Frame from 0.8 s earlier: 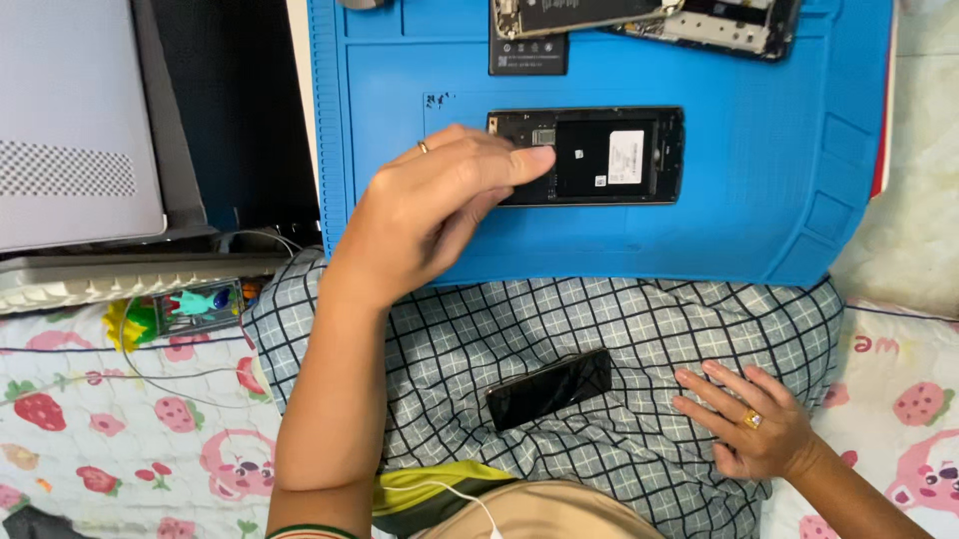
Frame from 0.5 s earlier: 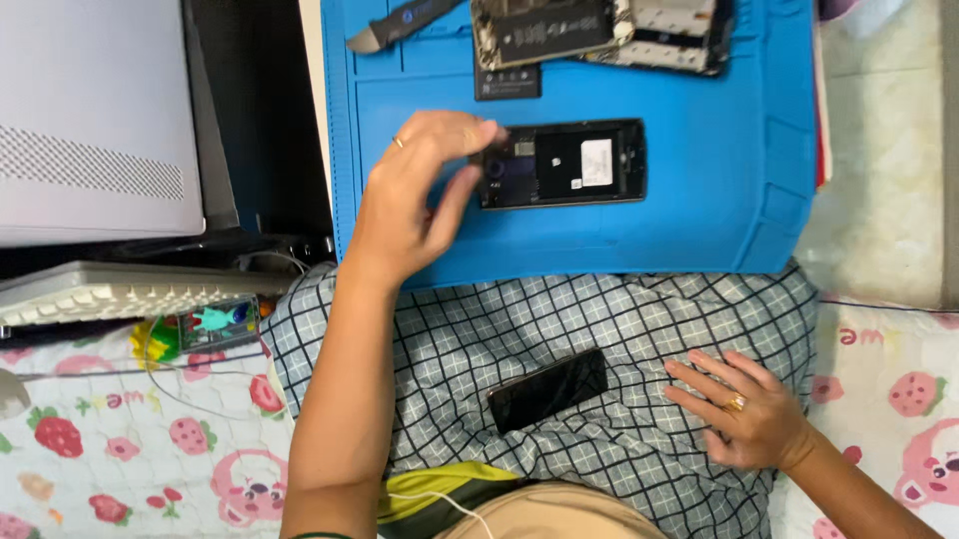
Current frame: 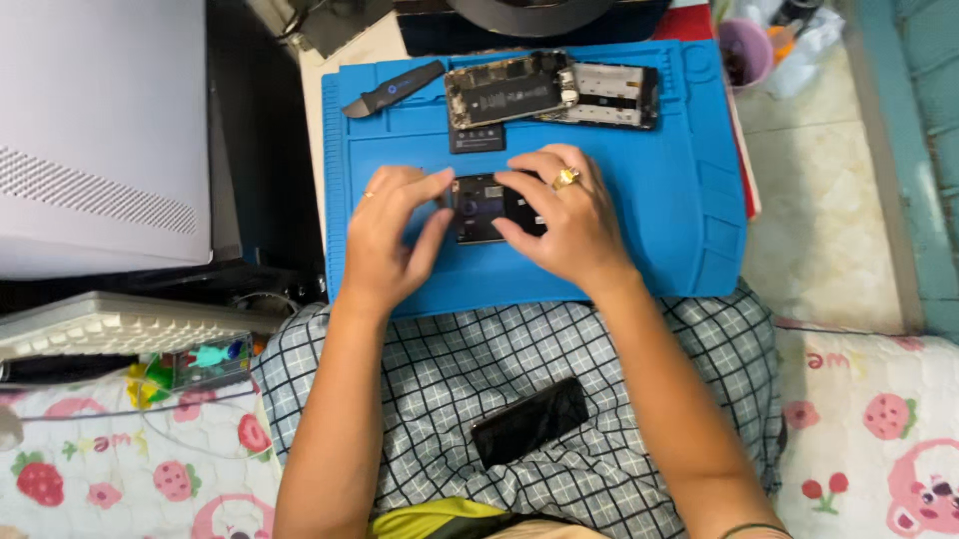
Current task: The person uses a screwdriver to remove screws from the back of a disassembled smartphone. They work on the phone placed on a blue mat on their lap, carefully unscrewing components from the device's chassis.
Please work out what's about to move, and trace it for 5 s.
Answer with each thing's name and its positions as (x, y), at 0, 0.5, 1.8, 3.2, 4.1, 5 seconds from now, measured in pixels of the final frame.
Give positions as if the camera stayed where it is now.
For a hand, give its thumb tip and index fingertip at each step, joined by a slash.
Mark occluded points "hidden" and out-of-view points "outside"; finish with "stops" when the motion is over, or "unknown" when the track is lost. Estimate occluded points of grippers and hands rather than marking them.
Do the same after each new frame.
black smartphone with back cover removed and white label: (520, 205) (515, 202) (519, 204) (532, 219) (546, 184) (534, 206)
gold precision screwdriver: hidden hidden (363, 147) (345, 139) (327, 115) (378, 126)
left hand: (444, 207)/(449, 178) (452, 198)/(454, 171) (382, 148)/(368, 144) (356, 148)/(359, 134) (326, 115)/(319, 91) (400, 135)/(371, 113)
right hand: (497, 215)/(501, 176) (495, 240)/(500, 185) (496, 236)/(501, 188) (508, 229)/(528, 190) (566, 196)/(592, 121) (548, 250)/(572, 160)

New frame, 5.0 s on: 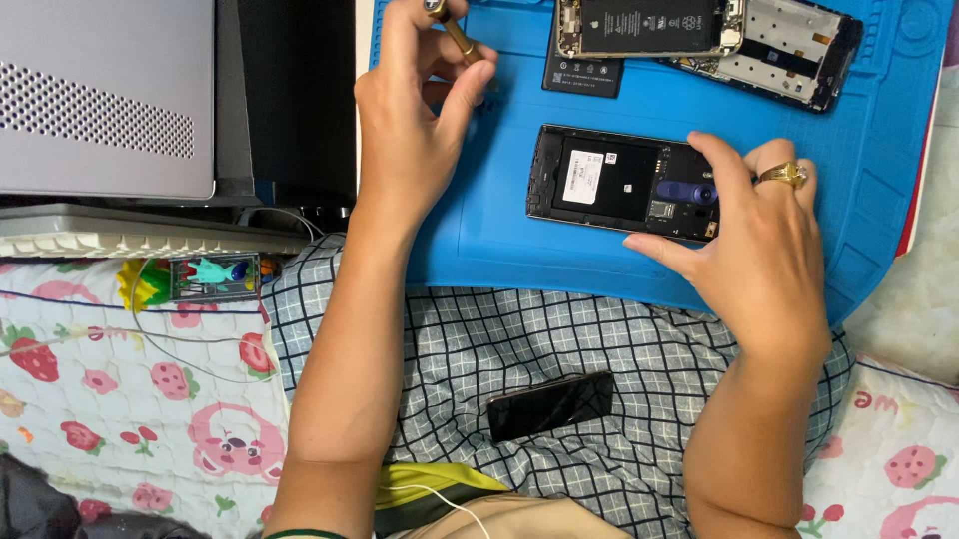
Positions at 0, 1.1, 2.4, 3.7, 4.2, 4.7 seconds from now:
gold precision screwdriver: (463, 43) (533, 94) (544, 102) (541, 85) (549, 82) (557, 79)
left hand: (489, 62)/(460, 22) (558, 112)/(504, 29) (573, 125)/(525, 33) (537, 106)/(560, 36) (553, 84)/(577, 44) (552, 91)/(586, 44)
right hand: (630, 244)/(699, 137) (582, 151)/(591, 150) (585, 148)/(600, 167) (568, 163)/(581, 134) stops

